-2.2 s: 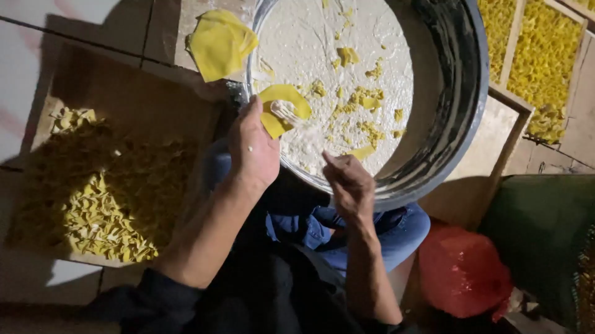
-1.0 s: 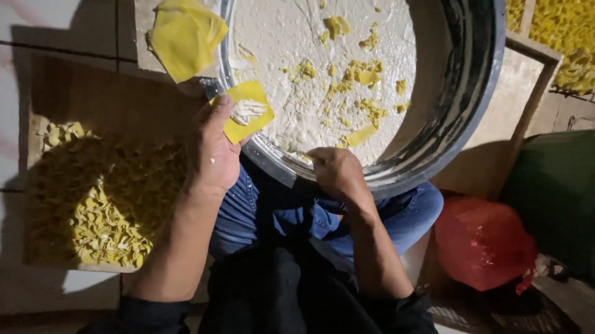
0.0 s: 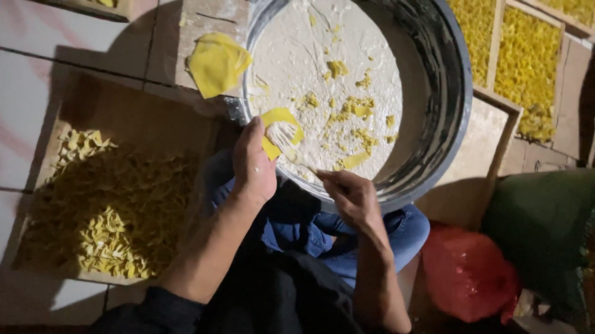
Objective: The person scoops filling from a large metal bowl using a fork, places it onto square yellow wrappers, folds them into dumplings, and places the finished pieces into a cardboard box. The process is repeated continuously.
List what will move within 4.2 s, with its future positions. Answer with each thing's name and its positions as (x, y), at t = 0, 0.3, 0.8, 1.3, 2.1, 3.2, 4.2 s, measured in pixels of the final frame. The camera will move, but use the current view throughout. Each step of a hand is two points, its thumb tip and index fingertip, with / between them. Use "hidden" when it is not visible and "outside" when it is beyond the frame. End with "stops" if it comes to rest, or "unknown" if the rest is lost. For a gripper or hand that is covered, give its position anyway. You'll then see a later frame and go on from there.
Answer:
metal fork: (305, 166) (313, 158) (331, 156) (338, 161) (313, 166) (376, 147) hidden
yellow dumpling wrapper: (281, 133) (281, 137) (298, 159) (293, 149) (298, 126) (322, 161) (325, 170)
left hand: (256, 120)/(265, 116) (259, 119)/(273, 121) (301, 130)/(305, 146) (289, 122)/(292, 137) (276, 116)/(290, 121) (315, 152)/(320, 154) (318, 170)/(318, 171)
right hand: (324, 183)/(316, 175) (337, 179)/(329, 172) (361, 164)/(352, 164) (364, 177)/(356, 173) (327, 181)/(318, 170) (338, 167)/(346, 163) (331, 172)/(355, 151)

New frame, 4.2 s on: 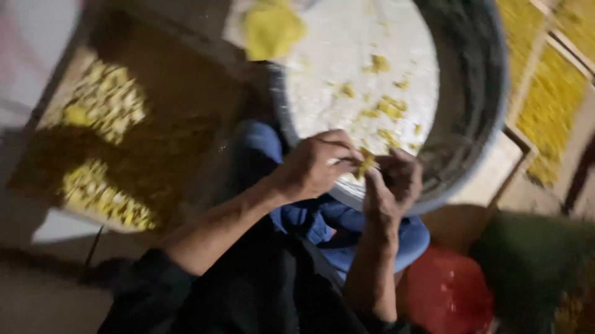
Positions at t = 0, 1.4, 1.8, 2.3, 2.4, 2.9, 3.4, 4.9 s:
metal fork: hidden (360, 124) (355, 123) (356, 122) (354, 121) (345, 133) (330, 147) (371, 153)
yellow dumpling wrapper: (364, 163) (185, 117) hidden hidden hidden hidden hidden hidden
yellow dumpling wrapper: hidden hidden (278, 32) (276, 24) (275, 27) (242, 33) (288, 83) (333, 110)
left hand: (364, 161)/(363, 163) (190, 119)/(184, 116) (213, 68)/(208, 56) (277, 47)/(273, 56) (271, 44)/(262, 65) (231, 24)/(239, 15) (280, 64)/(277, 68) (330, 84)/(338, 102)
right hand: (367, 167)/(395, 152) (336, 160)/(354, 143) (336, 159)/(354, 141) (337, 157)/(350, 142) (336, 156)/(349, 143) (357, 159)/(352, 143) (343, 163)/(332, 157) (383, 177)/(379, 165)

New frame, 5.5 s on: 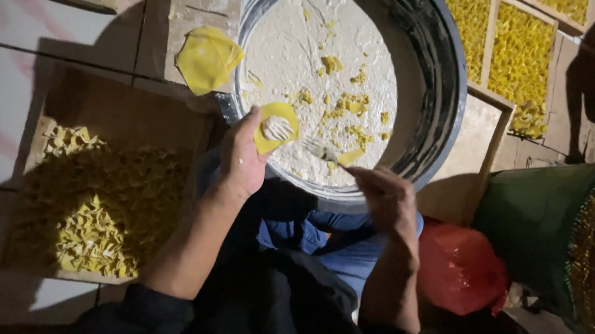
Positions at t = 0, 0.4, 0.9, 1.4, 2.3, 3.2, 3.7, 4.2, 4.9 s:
metal fork: (331, 157) (327, 149) (328, 149) (304, 165) (373, 151) (343, 162) (337, 147) (300, 123) (301, 124)
yellow dumpling wrapper: (276, 128) (295, 149) (288, 138) (288, 123) (320, 161) (321, 167) (293, 177) (182, 145) (138, 153)
left hand: (257, 104)/(272, 110) (295, 126)/(295, 144) (279, 120)/(287, 127) (261, 111)/(279, 115) (305, 169)/(319, 146) (316, 173)/(318, 170) (282, 180)/(286, 177) (175, 150)/(178, 147) (136, 152)/(130, 145)
right hand: (356, 179)/(349, 170) (357, 162)/(352, 159) (349, 172)/(342, 164) (319, 179)/(314, 171) (336, 168)/(353, 169) (319, 175)/(333, 183) (305, 179)/(325, 153) (292, 159)/(307, 137) (291, 162)/(308, 141)

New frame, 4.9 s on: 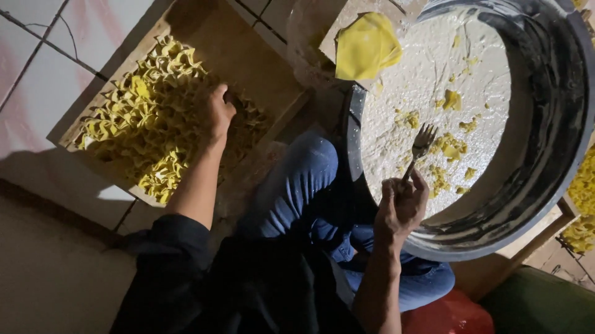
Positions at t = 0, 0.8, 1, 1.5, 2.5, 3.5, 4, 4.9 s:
metal fork: (417, 152) (418, 151) (417, 149) (385, 169) (405, 165) (431, 181) (418, 187) (474, 190)
yellow dumpling wrapper: (366, 46) (370, 41) (368, 42) (340, 92) (369, 118) (408, 132) (410, 135) (412, 147)
left hand: (227, 95)/(225, 86) (356, 74)/(363, 78) (361, 55)/(358, 68) (351, 81)/(347, 76) (378, 99)/(376, 102) (422, 114)/(421, 126) (421, 112)/(430, 122) (422, 126)/(423, 137)
right hand: (386, 183)/(415, 171) (397, 184)/(411, 171) (396, 184)/(411, 170) (405, 195)/(395, 184) (410, 200)/(410, 184) (443, 212)/(440, 200) (433, 219)/(432, 208) (460, 221)/(465, 217)

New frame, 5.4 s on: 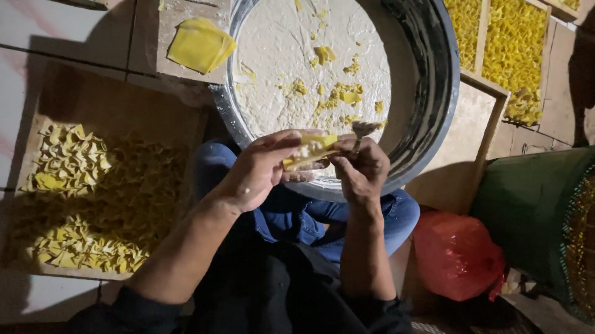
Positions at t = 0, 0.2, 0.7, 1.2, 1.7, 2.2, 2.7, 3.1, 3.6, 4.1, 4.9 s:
metal fork: (361, 135) (377, 133) (351, 150) (346, 119) (290, 105) (281, 113) (295, 114) (299, 109) (294, 106) (298, 102) (239, 9)
yellow dumpling wrapper: (310, 150) (318, 150) (326, 156) (297, 159) (198, 132) (126, 139) hidden hidden hidden hidden hidden
yellow dumpling wrapper: hidden hidden hidden hidden hidden hidden (210, 49) (214, 41) (207, 49) (176, 47) (130, 46)
left hand: (307, 133)/(322, 130) (314, 184)/(315, 135) (317, 161)/(316, 157) (287, 161)/(288, 161) (190, 134)/(196, 128) (117, 128)/(128, 134) (109, 120)/(98, 112) (208, 64)/(201, 62) (192, 71)/(193, 80) (135, 36)/(145, 28) (92, 38)/(104, 34)
right hand: (328, 156)/(341, 149) (338, 158)/(353, 134) (328, 161)/(333, 157) (307, 159)/(327, 148) (282, 143)/(293, 127) (280, 150)/(288, 134) (292, 149)/(300, 135) (290, 138)/(288, 153) (286, 139)/(285, 143) (296, 137)/(290, 131) (226, 47)/(233, 40)

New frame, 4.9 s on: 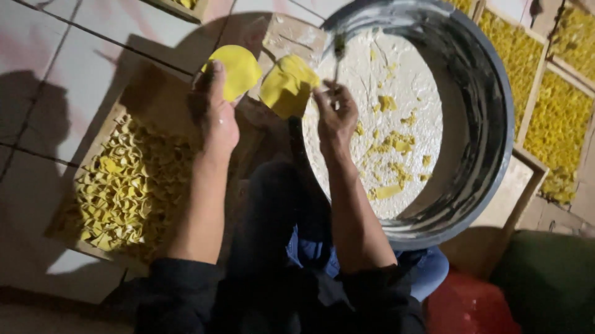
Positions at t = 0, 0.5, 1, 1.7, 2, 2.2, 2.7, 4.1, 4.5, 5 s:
metal fork: (337, 60) (353, 192) (349, 196) (366, 171) (363, 187) (376, 175) (385, 185) (381, 191) (369, 195) (379, 197)
yellow dumpling wrapper: (232, 71) (290, 114) (315, 134) (340, 153) (344, 148) (350, 149) (339, 154) (333, 150) (338, 152) (340, 160)
left hand: (216, 66)/(219, 60) (283, 107)/(288, 93) (319, 115)/(323, 115) (339, 137)/(344, 143) (328, 132)/(336, 135) (351, 138)/(355, 153) (336, 136)/(345, 143) (326, 137)/(335, 137) (332, 140)/(343, 142) (343, 145)/(352, 154)
right hand: (316, 89)/(322, 84) (376, 202)/(363, 193) (367, 207)/(358, 204) (375, 214)/(378, 195) (370, 209)/(375, 196) (391, 210)/(390, 196) (405, 207)/(400, 199) (394, 222)/(387, 199) (390, 221)/(385, 209) (403, 223)/(395, 214)

